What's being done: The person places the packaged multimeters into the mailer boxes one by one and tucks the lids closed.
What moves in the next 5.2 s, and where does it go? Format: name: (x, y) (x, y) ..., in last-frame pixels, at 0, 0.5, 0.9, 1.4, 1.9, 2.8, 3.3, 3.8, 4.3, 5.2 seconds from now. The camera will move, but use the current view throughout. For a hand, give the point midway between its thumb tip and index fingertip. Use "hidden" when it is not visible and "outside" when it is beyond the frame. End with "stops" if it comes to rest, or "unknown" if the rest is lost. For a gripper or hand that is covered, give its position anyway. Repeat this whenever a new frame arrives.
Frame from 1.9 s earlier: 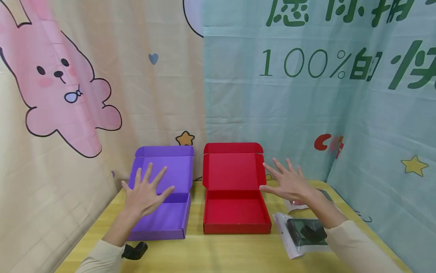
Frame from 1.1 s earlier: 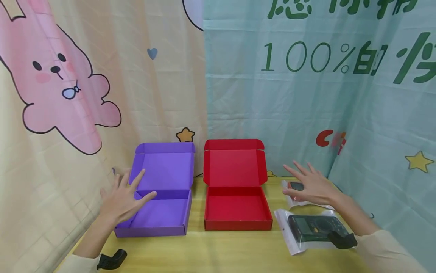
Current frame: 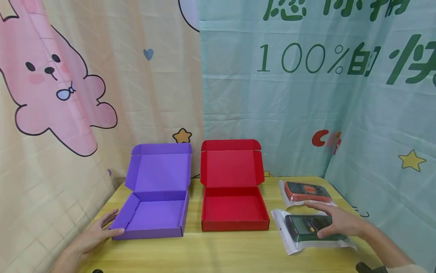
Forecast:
green multimeter in clear bag: (312, 228) (311, 228) (311, 227) (310, 219) (308, 211) (294, 194) (280, 187) (263, 184) (247, 184) (215, 184)
right hand: (311, 218) (313, 231) (311, 233) (310, 224) (308, 216) (293, 198) (278, 191) (263, 188) (246, 187) (215, 188)

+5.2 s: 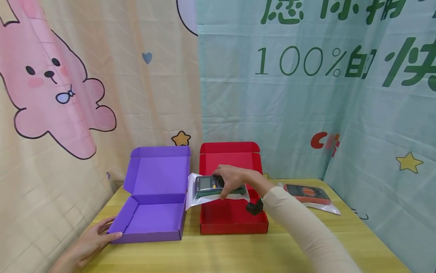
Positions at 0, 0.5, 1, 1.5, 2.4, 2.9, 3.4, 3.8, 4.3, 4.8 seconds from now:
green multimeter in clear bag: (214, 186) (199, 189) (186, 193) (175, 200) (155, 209) (150, 217) (151, 217) (156, 217) stops
left hand: (115, 228) (115, 228) (115, 228) (116, 228) (116, 228) (116, 228) (116, 228) (114, 222) (118, 199) (122, 182)
right hand: (213, 190) (199, 194) (186, 198) (176, 205) (156, 216) (150, 222) (150, 216) (153, 203) (169, 182) (185, 168)

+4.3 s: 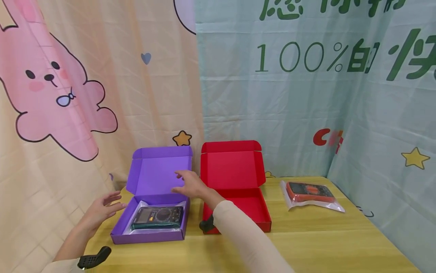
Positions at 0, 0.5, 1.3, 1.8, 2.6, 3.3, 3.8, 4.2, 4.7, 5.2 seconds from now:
purple mailer box: (157, 199) (157, 199) (158, 198) (156, 198) (154, 199) (152, 201) (149, 202) (148, 205) (147, 205) (147, 211)
left hand: (120, 199) (124, 183) (127, 186) (124, 192) (126, 198) (126, 204) (116, 205) (108, 207) (103, 208) (103, 216)
right hand: (170, 182) (186, 168) (186, 177) (183, 181) (180, 188) (181, 196) (176, 200) (174, 205) (174, 206) (174, 212)

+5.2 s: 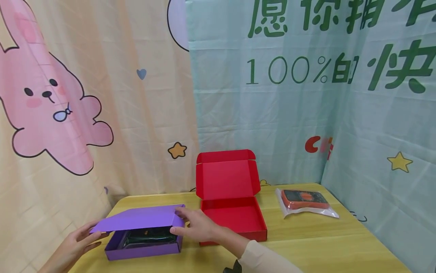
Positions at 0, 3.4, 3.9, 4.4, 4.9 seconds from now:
purple mailer box: (142, 221) (147, 235) stops
right hand: (170, 222) (165, 246) (165, 246) (172, 235) (176, 257)

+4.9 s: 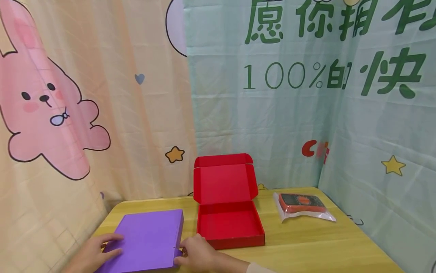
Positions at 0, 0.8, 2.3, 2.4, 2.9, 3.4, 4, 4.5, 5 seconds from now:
left hand: (119, 249) (121, 248) (118, 254) stops
right hand: (173, 263) (169, 261) (166, 251) stops

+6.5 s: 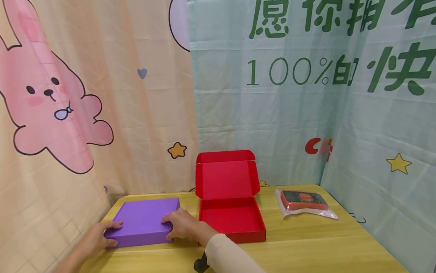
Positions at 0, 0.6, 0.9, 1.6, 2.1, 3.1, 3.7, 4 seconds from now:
left hand: (117, 237) (122, 232) (133, 218) (146, 203) (160, 199) (180, 205) (190, 210) (193, 214)
right hand: (160, 233) (161, 229) (169, 222) (194, 207) (211, 204) (247, 193) (268, 190) (278, 192)

